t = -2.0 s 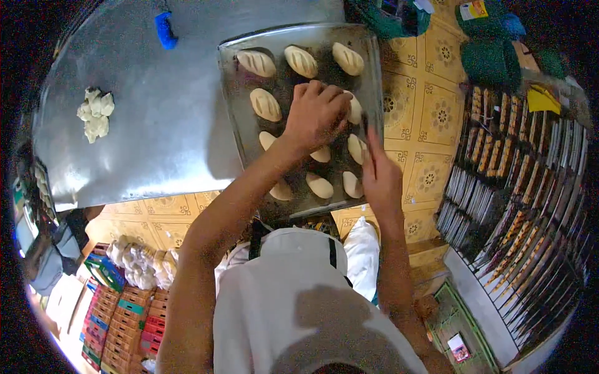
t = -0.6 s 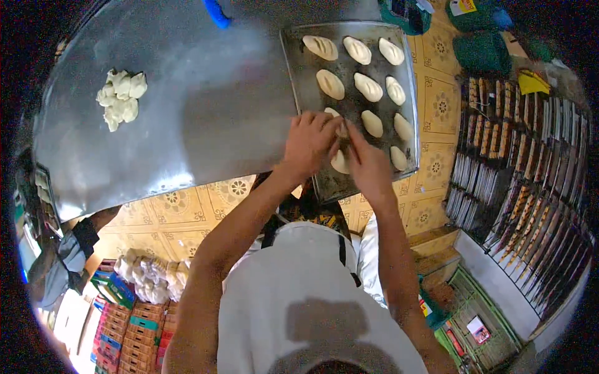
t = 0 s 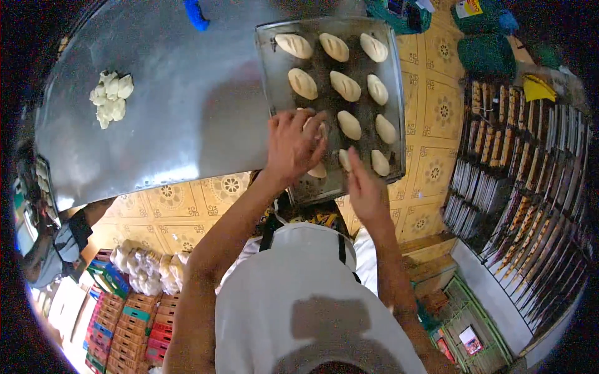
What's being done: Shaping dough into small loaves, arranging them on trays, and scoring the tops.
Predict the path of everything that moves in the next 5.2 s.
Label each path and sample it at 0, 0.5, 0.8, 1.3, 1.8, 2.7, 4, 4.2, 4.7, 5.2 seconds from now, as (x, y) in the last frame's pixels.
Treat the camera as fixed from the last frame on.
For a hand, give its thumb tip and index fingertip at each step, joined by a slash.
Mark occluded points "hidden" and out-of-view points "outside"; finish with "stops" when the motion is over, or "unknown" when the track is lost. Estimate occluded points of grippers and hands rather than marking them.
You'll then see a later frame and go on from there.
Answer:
yellow utility knife: (350, 150) (353, 113) (366, 124) (384, 131) (399, 149) (312, 164) (365, 170) (358, 171) (382, 175) (382, 153)
left hand: (323, 134)/(325, 114) (348, 133)/(347, 115) (350, 136)/(354, 116) (373, 135)/(379, 116) (379, 140)/(387, 121) (302, 169)/(305, 151) (345, 171)/(349, 154) (346, 175)/(352, 156) (361, 175)/(368, 155) (375, 176)/(380, 157)
right hand: (346, 162)/(347, 136) (361, 149)/(362, 124) (367, 153)/(368, 128) (391, 160)/(393, 137) (397, 168)/(398, 148) (317, 194)/(318, 168) (362, 196)/(364, 172) (363, 197)/(364, 173) (377, 198)/(379, 175) (383, 189)/(388, 166)

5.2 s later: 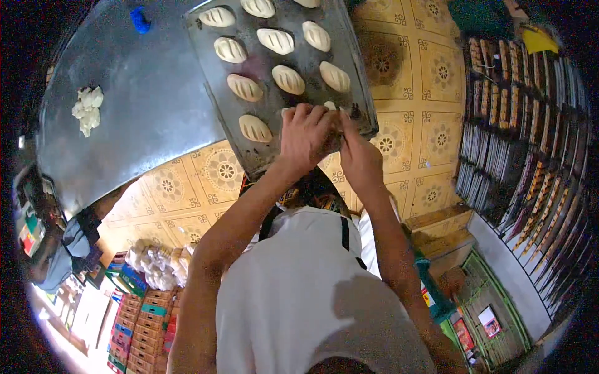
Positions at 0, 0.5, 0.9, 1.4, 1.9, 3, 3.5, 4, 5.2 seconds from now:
metal baking tray of scored loaves: (281, 77) (281, 77) (282, 68) (289, 65) (234, 25) hidden hidden hidden hidden
yellow utility knife: (341, 112) (349, 146) (376, 116) (367, 99) (357, 81) hidden (149, 101) (136, 100) (121, 49)
left hand: (334, 139)/(334, 116) (336, 136)/(338, 115) (248, 143)/(234, 135) (234, 141)/(241, 135) (132, 154)/(143, 115) unknown
right hand: (349, 154)/(350, 126) (352, 170)/(355, 146) (371, 127)/(379, 107) (362, 115)/(376, 105) (348, 56)/(359, 53) (145, 118)/(148, 100) (151, 117)/(159, 98) (146, 114)/(146, 95) (195, 94)/(189, 80)

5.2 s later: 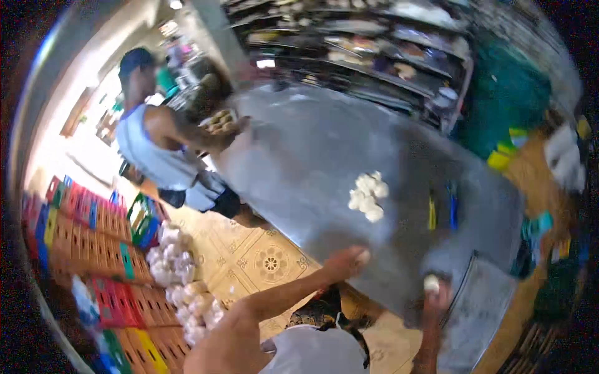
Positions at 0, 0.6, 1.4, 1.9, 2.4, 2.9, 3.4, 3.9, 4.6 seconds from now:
small dough piece: (431, 283) hidden hidden hidden hidden hidden hidden hidden (481, 265)
small dough piece: (363, 256) hidden hidden hidden hidden hidden hidden hidden (438, 268)
left hand: (362, 264)/(365, 254) (370, 262)/(370, 249) (380, 246)/(381, 237) (395, 230)/(393, 221) (397, 237)/(394, 228) (400, 229)/(401, 221) (404, 234)/(407, 222) (410, 227)/(410, 215) (439, 268)/(437, 264)
right hand: (434, 290)/(440, 280) (432, 278)/(437, 272) (431, 275)/(435, 268) (438, 259)/(442, 251) (430, 258)/(433, 253) (429, 249)/(432, 244) (436, 244)/(441, 236) (437, 237)/(444, 231) (478, 272)/(486, 265)

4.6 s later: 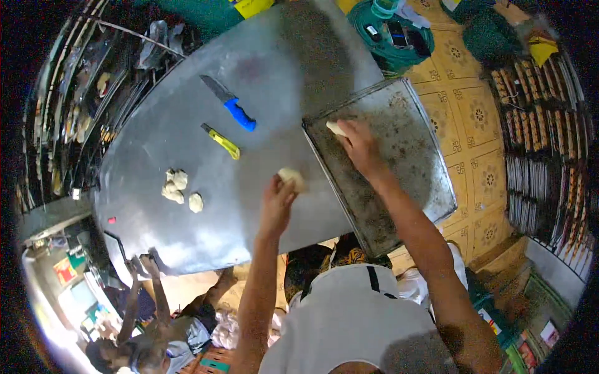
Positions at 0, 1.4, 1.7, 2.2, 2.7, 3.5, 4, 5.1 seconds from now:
small dough piece: (291, 179) (374, 121) stops
left hand: (290, 181)/(289, 173) (178, 194)/(168, 193) (207, 201)/(196, 191) (228, 223)/(215, 213) (236, 208)/(228, 202) (238, 200)/(229, 193) (226, 210)/(226, 203) (225, 186)/(218, 182)
right hand: (342, 136)/(344, 120) (284, 179)/(277, 161) (256, 193)/(256, 170) (313, 208)/(313, 199) (294, 183)/(294, 173) (295, 167)/(297, 157) (310, 177)/(310, 171) (282, 158)/(286, 149)

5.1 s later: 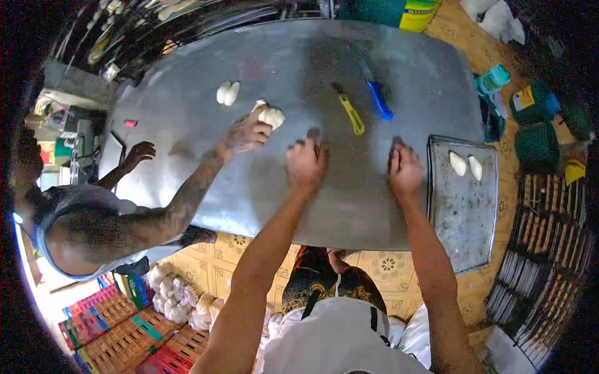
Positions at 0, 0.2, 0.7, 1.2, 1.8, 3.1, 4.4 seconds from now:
small dough piece: hidden hidden hidden (394, 176) (491, 173) stops
small dough piece: hidden hidden hidden (316, 176) (435, 198) (455, 194) (455, 194)
small dough piece: (223, 93) (223, 93) (223, 93) (223, 93) (223, 93) (368, 189) (474, 202)
small dough piece: (232, 93) (232, 93) (232, 93) (232, 93) (232, 93) (365, 178) (489, 203)
left hand: (321, 152)/(314, 144) (324, 169)/(320, 152) (332, 161)/(328, 150) (311, 182)/(306, 171) (432, 198)/(425, 191) (355, 206)/(358, 184) (284, 130)/(264, 116)
right hand: (393, 158)/(397, 152) (392, 165)/(395, 161) (394, 145)/(400, 138) (396, 182)/(403, 169) (471, 189)/(474, 178) (355, 195)/(368, 178) (434, 211)/(442, 195)

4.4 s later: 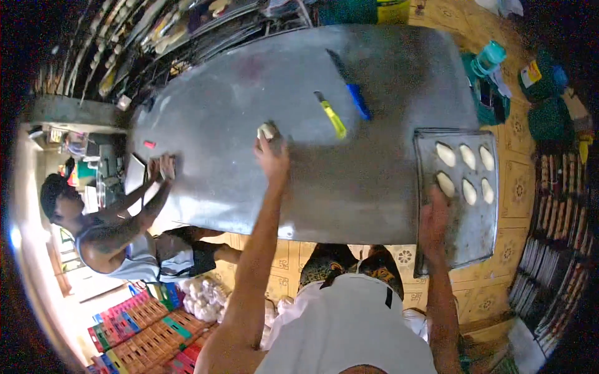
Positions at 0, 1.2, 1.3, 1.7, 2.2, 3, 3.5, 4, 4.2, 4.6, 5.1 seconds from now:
small dough piece: (266, 132) hidden hidden hidden hidden hidden hidden hidden (352, 198) (450, 215) (451, 230)
left hand: (280, 142)/(261, 132) (313, 181)/(305, 171) (316, 201)/(311, 191) (311, 182)/(309, 174) (309, 177)/(302, 167) (321, 165)/(316, 149) (329, 163)/(324, 150) (313, 168)/(309, 155) (353, 200)/(353, 198) (411, 233)/(410, 216) (298, 133)/(280, 122)
right hand: (425, 206)/(433, 189) (385, 193)/(393, 178) (383, 194)/(390, 179) (388, 195)/(394, 179) (390, 193)/(395, 177) (391, 193)/(397, 177) (389, 202)/(394, 186) (376, 199)/(386, 184) (378, 231)/(386, 213) (446, 227)/(455, 214) (425, 243)/(429, 231)

